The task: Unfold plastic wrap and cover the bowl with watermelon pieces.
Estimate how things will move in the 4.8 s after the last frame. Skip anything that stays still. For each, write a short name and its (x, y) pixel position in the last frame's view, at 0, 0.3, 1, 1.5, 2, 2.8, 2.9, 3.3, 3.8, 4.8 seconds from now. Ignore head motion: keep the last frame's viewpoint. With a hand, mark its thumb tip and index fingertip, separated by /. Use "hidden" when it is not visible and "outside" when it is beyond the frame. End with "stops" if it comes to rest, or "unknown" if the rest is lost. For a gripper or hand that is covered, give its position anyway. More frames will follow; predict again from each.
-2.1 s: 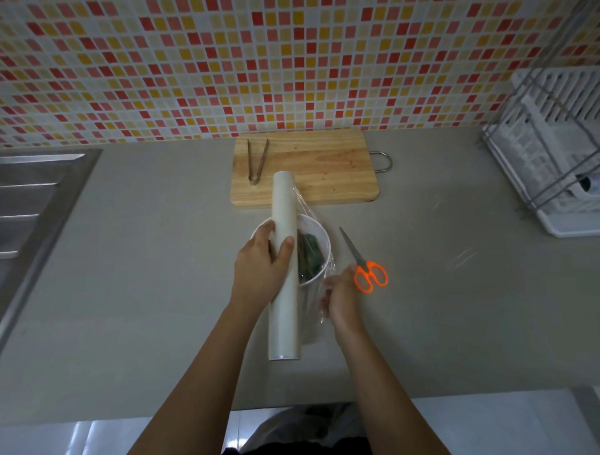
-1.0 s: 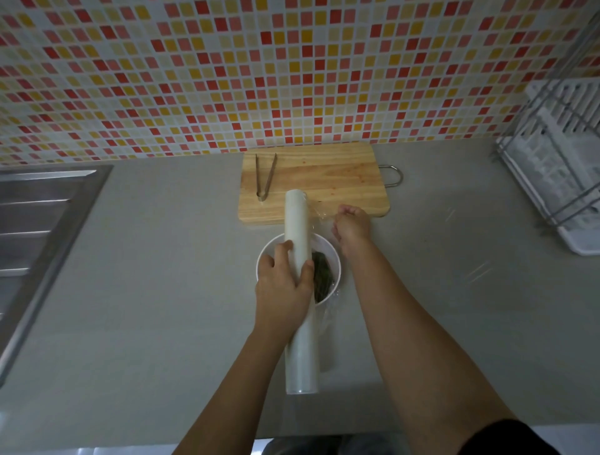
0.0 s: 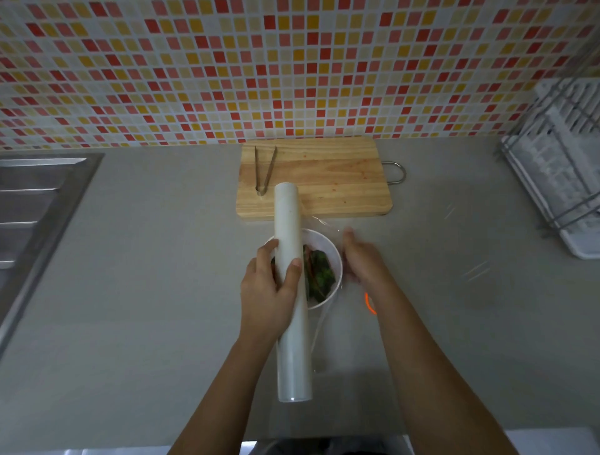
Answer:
white roll of plastic wrap: (291, 286) (293, 284) (289, 280) (264, 276) (239, 274) (233, 279) (233, 278) (236, 277) (241, 280) (247, 281)
left hand: (295, 260)/(276, 239) (298, 255)/(280, 236) (292, 247)/(285, 225) (264, 248)/(247, 228) (242, 246)/(247, 253) (227, 254)/(234, 250) (227, 254)/(233, 249) (229, 254)/(234, 248) (236, 258)/(241, 256) (250, 259)/(238, 270)
right hand: (346, 227)/(336, 253) (356, 234)/(349, 252) (345, 240)/(337, 252) (349, 236)/(342, 247) (350, 235)/(343, 245) (345, 239)/(333, 249) (356, 237)/(335, 248) (343, 238)/(327, 227) (338, 243)/(320, 245) (348, 244)/(332, 251)

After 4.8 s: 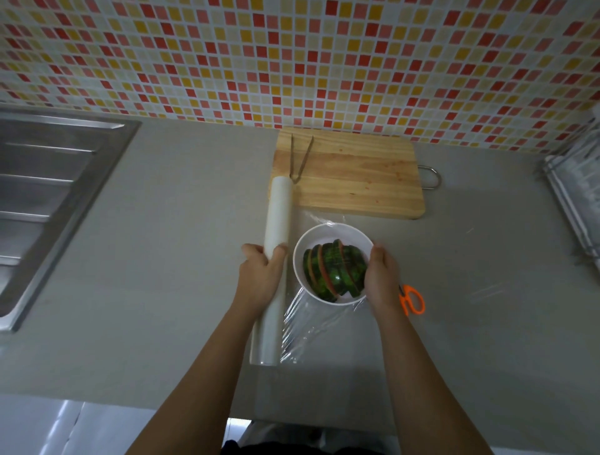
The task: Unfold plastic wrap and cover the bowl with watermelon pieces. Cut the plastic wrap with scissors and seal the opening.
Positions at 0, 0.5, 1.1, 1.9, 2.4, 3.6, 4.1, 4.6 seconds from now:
white roll of plastic wrap: (275, 266) (265, 267) (265, 264) (267, 262) (265, 260) (261, 266) (255, 272) (253, 270)
orange-handled scissors: (405, 291) (405, 291) (405, 291) (405, 291) (405, 291) (310, 348) (264, 421) (254, 381)
left hand: (281, 245)/(266, 254) (280, 262)/(269, 261) (274, 293)/(267, 289) (258, 319)/(257, 304) (260, 321)/(256, 306) (257, 323)/(256, 322) (251, 322)/(252, 321) (250, 321)/(254, 320)
right hand: (379, 244)/(360, 248) (383, 242)/(368, 248) (384, 242)/(371, 250) (382, 243)/(369, 248) (414, 260)/(411, 253) (292, 375)/(304, 363) (248, 436)/(258, 444) (237, 397)/(244, 401)

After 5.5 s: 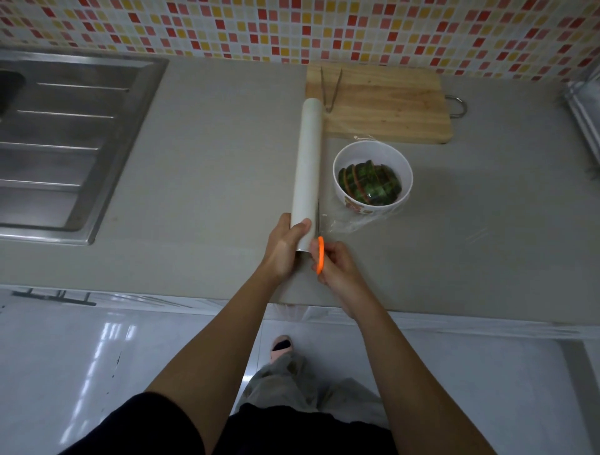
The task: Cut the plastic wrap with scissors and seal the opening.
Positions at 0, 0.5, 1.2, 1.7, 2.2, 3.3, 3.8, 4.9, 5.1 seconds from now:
white roll of plastic wrap: (307, 173) (307, 173) (306, 178) (300, 187) (287, 183) (272, 183) (261, 187) (250, 176) (248, 176)
orange-handled scissors: (320, 235) (322, 214) (321, 192) (315, 181) (305, 172) (297, 140) (290, 133) (277, 188) (277, 187)
left hand: (310, 223)/(307, 226) (310, 222)/(307, 225) (308, 226)/(306, 227) (297, 234)/(297, 232) (281, 230)/(284, 231) (256, 224)/(260, 225) (238, 228)/(245, 226) (237, 210)/(232, 204) (231, 211)/(224, 206)
right hand: (308, 241)/(310, 251) (314, 219)/(318, 235) (314, 198)/(313, 212) (307, 185)/(309, 208) (297, 174)/(298, 196) (292, 139)/(294, 163) (283, 129)/(287, 156) (277, 196)/(288, 198) (277, 198)/(286, 198)

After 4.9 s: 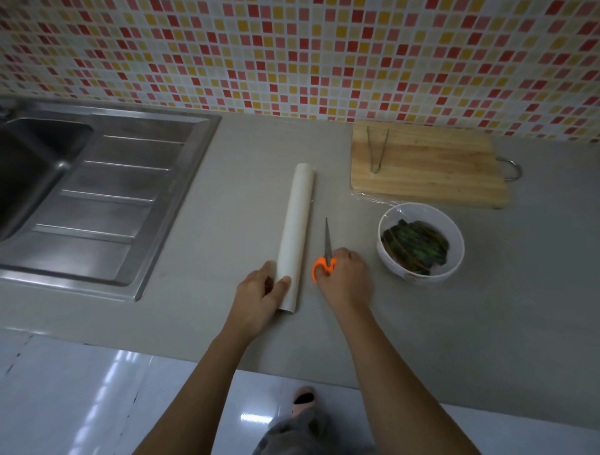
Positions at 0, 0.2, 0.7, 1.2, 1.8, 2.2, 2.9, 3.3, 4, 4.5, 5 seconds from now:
white bowl of watermelon slices: (420, 242) (420, 242) (420, 242) (406, 245) (412, 252) (418, 252) (432, 243) stops
orange-handled scissors: (328, 256) (328, 256) (352, 252) (364, 238) stops
left hand: (285, 276)/(278, 267) (280, 278)/(271, 269) (349, 260)/(324, 238) (360, 229)/(378, 240) (377, 196)/(396, 222) (389, 196)/(402, 223) (393, 192)/(393, 224) (390, 196)/(385, 214) (391, 198)/(389, 214) (398, 199)/(390, 219) (391, 195)/(384, 209)
right hand: (325, 261)/(335, 262) (325, 263)/(333, 262) (418, 236)/(424, 225) (473, 192)/(433, 208) (493, 231)/(473, 238) (469, 192)/(433, 214) (466, 183)/(446, 231) (461, 196)/(446, 208) (466, 194)/(450, 209) (463, 199)/(452, 201) (460, 192)/(449, 196)

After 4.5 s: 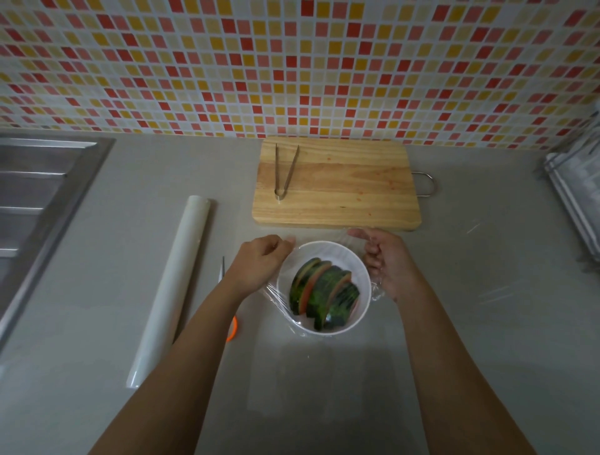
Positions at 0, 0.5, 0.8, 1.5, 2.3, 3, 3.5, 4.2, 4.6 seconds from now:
left hand: (289, 236)/(284, 259) (282, 233)/(278, 247) (279, 237)/(279, 253) (290, 252)/(296, 248) (290, 269)/(302, 256) (290, 267)/(305, 258) (285, 261)/(297, 259) (231, 252)/(236, 256) (288, 279)/(279, 256)
right hand: (362, 230)/(348, 234) (359, 222)/(346, 228) (357, 228)/(348, 231) (355, 249)/(347, 242) (353, 260)/(361, 255) (374, 242)/(339, 236) (378, 235)/(334, 261) (370, 246)/(358, 253) (365, 246)/(339, 242)

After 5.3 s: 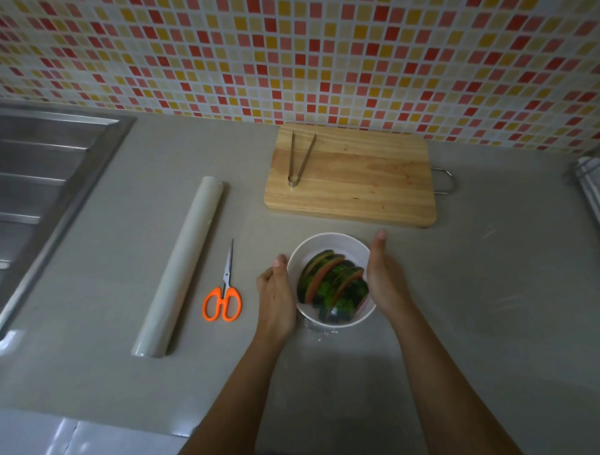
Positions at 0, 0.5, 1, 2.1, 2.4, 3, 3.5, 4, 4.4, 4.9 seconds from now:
left hand: (274, 256)/(306, 266) (280, 249)/(308, 242) (286, 240)/(307, 252) (292, 194)/(317, 209) (276, 221)/(291, 240) (319, 241)/(321, 251) (321, 246)/(326, 244) (322, 248)/(324, 241) (299, 223)/(298, 248) (307, 226)/(331, 241)
right hand: (381, 230)/(351, 265) (375, 237)/(346, 243) (377, 241)/(363, 233) (401, 258)/(365, 264) (394, 248)/(380, 239) (359, 234)/(345, 244) (334, 240)/(330, 239) (338, 247)/(333, 244) (361, 224)/(354, 238) (348, 240)/(328, 234)

